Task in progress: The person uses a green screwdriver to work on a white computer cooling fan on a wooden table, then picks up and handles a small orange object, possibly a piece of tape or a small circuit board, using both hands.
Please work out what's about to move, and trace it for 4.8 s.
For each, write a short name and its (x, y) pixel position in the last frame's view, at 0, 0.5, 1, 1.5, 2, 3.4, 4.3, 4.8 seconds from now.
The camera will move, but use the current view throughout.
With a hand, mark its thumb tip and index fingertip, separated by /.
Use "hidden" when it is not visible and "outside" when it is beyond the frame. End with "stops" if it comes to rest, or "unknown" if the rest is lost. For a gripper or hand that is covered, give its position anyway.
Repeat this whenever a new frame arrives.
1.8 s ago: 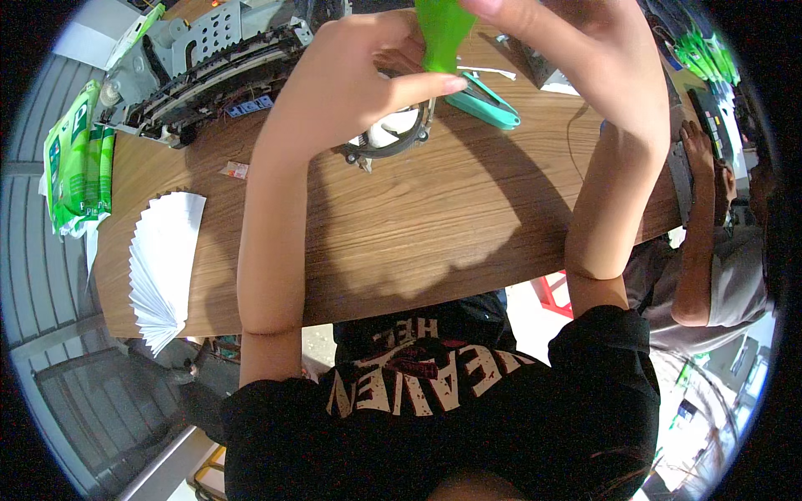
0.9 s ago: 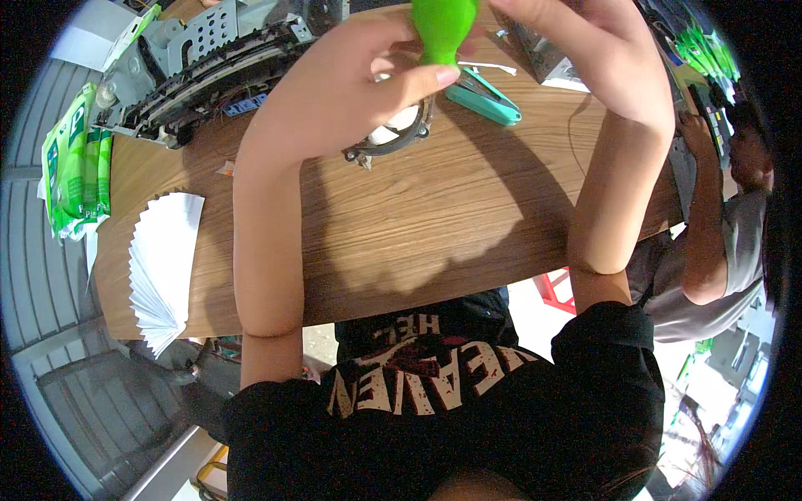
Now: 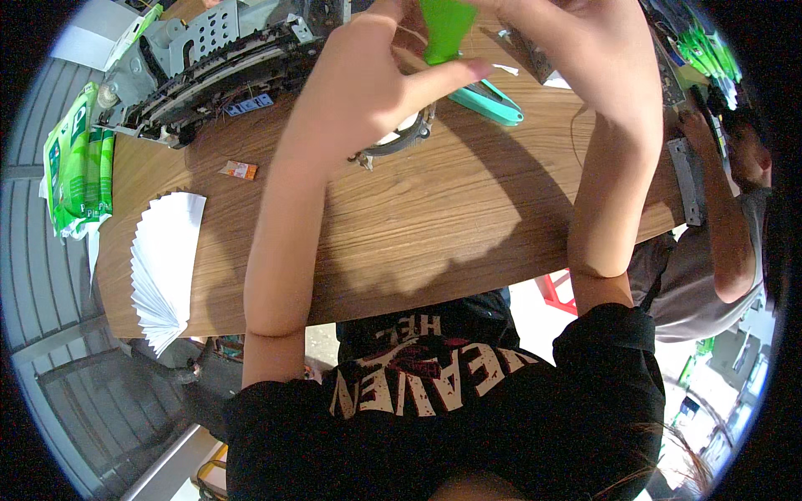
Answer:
green screwdriver with black cap: (445, 34) (456, 36) (429, 35) (460, 43) (450, 48) (444, 32) (437, 39) (439, 36)
left hand: (470, 67)/(446, 26) (478, 69)/(459, 17) (443, 68)/(428, 43) (440, 74)/(436, 46) (458, 84)/(449, 54) (461, 51)/(452, 18) (457, 76)/(450, 46) (427, 71)/(422, 48)
right hand: outside outside outside outside (433, 12)/outside outside outside outside

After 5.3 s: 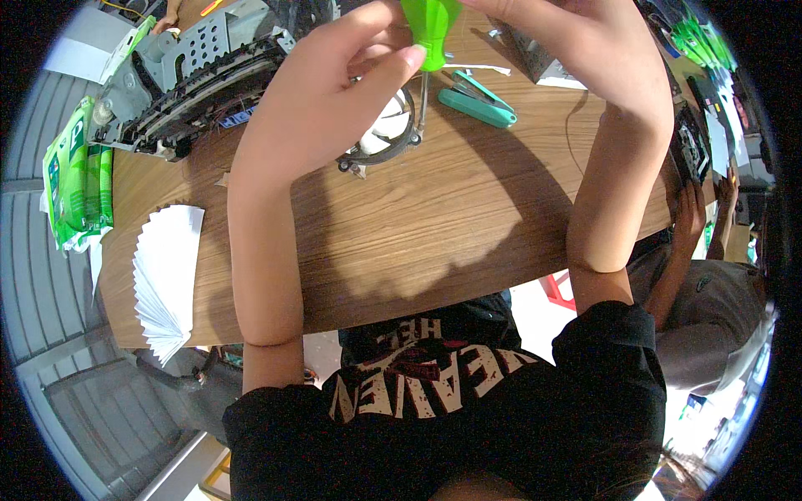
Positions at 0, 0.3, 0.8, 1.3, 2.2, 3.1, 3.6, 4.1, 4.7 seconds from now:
green screwdriver with black cap: (430, 40) (425, 37) (414, 31) (423, 45) (423, 69) (405, 50) (401, 47) (384, 39) (412, 48)
left hand: (414, 55)/(412, 40) (409, 53)/(409, 32) (417, 67)/(392, 50) (430, 82)/(412, 50) (425, 101)/(399, 69) (417, 85)/(397, 50) (417, 88)/(396, 48) (386, 89)/(379, 67) (420, 75)/(405, 52)
right hand: outside outside (431, 9)/outside (416, 14)/outside (421, 44)/outside (394, 30)/outside (416, 27)/outside (405, 26)/outside (407, 3)/outside

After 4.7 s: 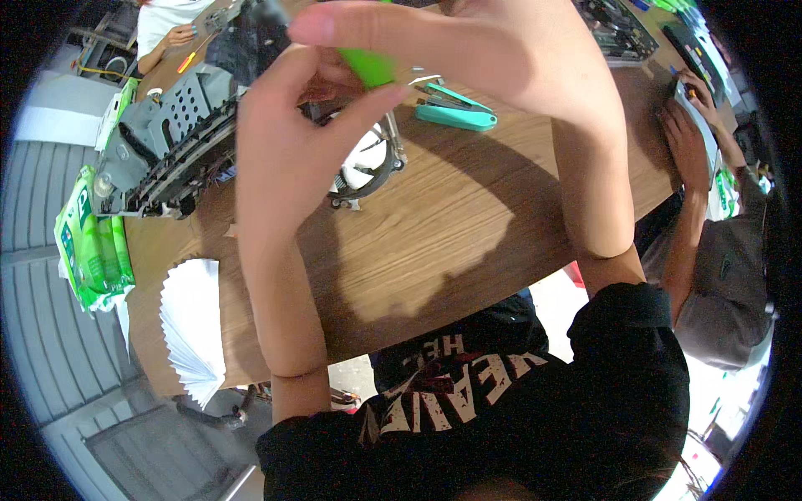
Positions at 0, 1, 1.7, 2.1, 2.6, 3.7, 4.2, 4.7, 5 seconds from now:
green screwdriver with black cap: (372, 68) (404, 68) (387, 58) (392, 68) (377, 72) (373, 60) (381, 41) (401, 62) (401, 75)
left hand: (394, 91)/(375, 70) (428, 109)/(398, 85) (421, 96)/(388, 80) (416, 103)/(389, 72) (436, 115)/(395, 79) (427, 92)/(383, 43) (415, 93)/(395, 57) (394, 186)/(391, 102) (369, 193)/(391, 131)
right hand: (339, 26)/outside (425, 18)/outside (386, 20)/outside (391, 41)/outside (372, 58)/outside (356, 20)/outside (354, 49)/outside (345, 16)/outside (358, 42)/outside

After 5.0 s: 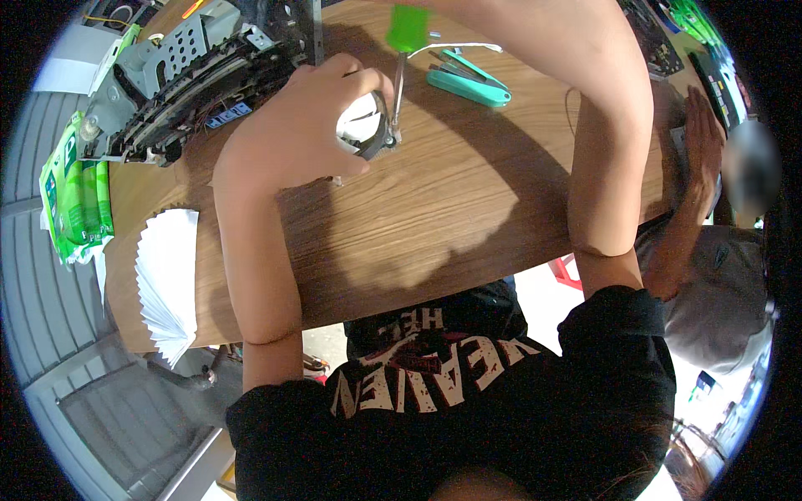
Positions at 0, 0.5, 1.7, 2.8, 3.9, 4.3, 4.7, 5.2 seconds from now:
green screwdriver with black cap: (407, 30) (400, 39) (382, 20) (437, 31) (366, 10) (389, 32) (378, 4) outside
left hand: (355, 155)/(386, 94) (381, 151)/(392, 75) (441, 55)/(386, 25) (449, 91)/(428, 70) (434, 60)/(389, 40) (444, 41)/(398, 11) (439, 49)/(405, 11) (432, 50)/(413, 12)

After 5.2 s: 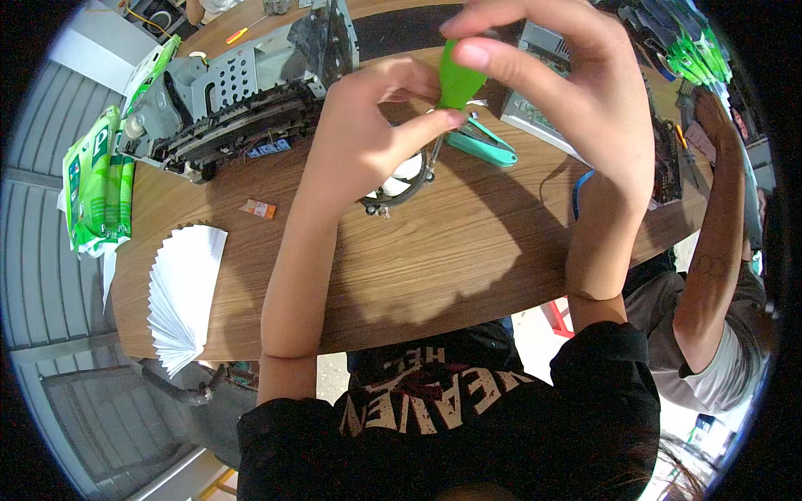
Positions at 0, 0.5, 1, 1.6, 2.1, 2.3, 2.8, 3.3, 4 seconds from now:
green screwdriver with black cap: (459, 85) (448, 75) (431, 86) (423, 83) (421, 82) (421, 82) (415, 91) (429, 88) (421, 84)
left hand: (453, 123)/(441, 88) (449, 114)/(435, 77) (457, 109)/(429, 46) (438, 97)/(413, 33) (428, 84)/(400, 4) (413, 74)/(388, 5) (401, 67)/(389, 6) (432, 76)/(398, 11) (436, 104)/(406, 52)
right hand: (480, 57)/(460, 19) (457, 45)/outside (446, 49)/(446, 17) (452, 44)/(444, 17) (452, 36)/(425, 2) (450, 8)/outside (506, 15)/(413, 9) (463, 26)/(427, 23) (420, 95)/(410, 30)

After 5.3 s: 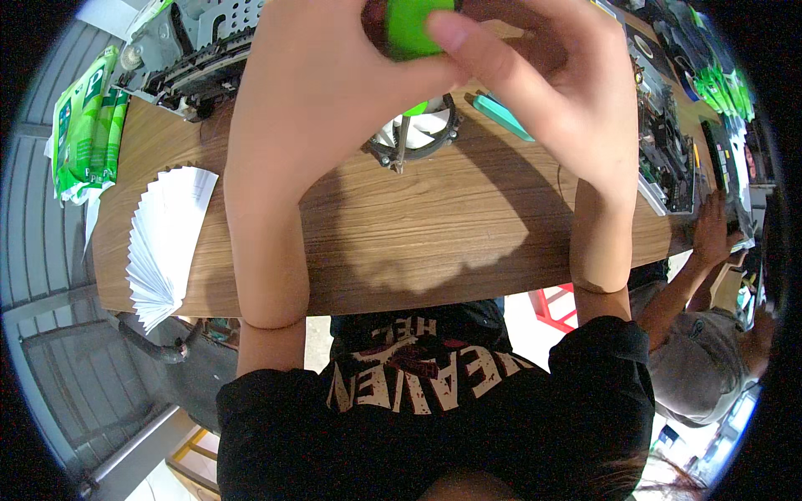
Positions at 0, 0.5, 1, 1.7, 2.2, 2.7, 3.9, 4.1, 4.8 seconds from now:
green screwdriver with black cap: (417, 44) (396, 68) (414, 127) (403, 110) (421, 79) (422, 85) (409, 61) (421, 57) (401, 59)
left hand: (478, 60)/(430, 7) (498, 101)/(468, 30) (410, 155)/(406, 80) (401, 153)/(401, 108) (418, 136)/(399, 100) (418, 153)/(410, 106) (433, 134)/(387, 81) (434, 117)/(413, 70) (432, 124)/(412, 52)
right hand: (422, 17)/outside (424, 71)/outside (461, 130)/(419, 62) (425, 93)/(406, 21) (469, 50)/outside (443, 60)/(419, 11) (430, 46)/outside (436, 21)/outside (378, 34)/outside

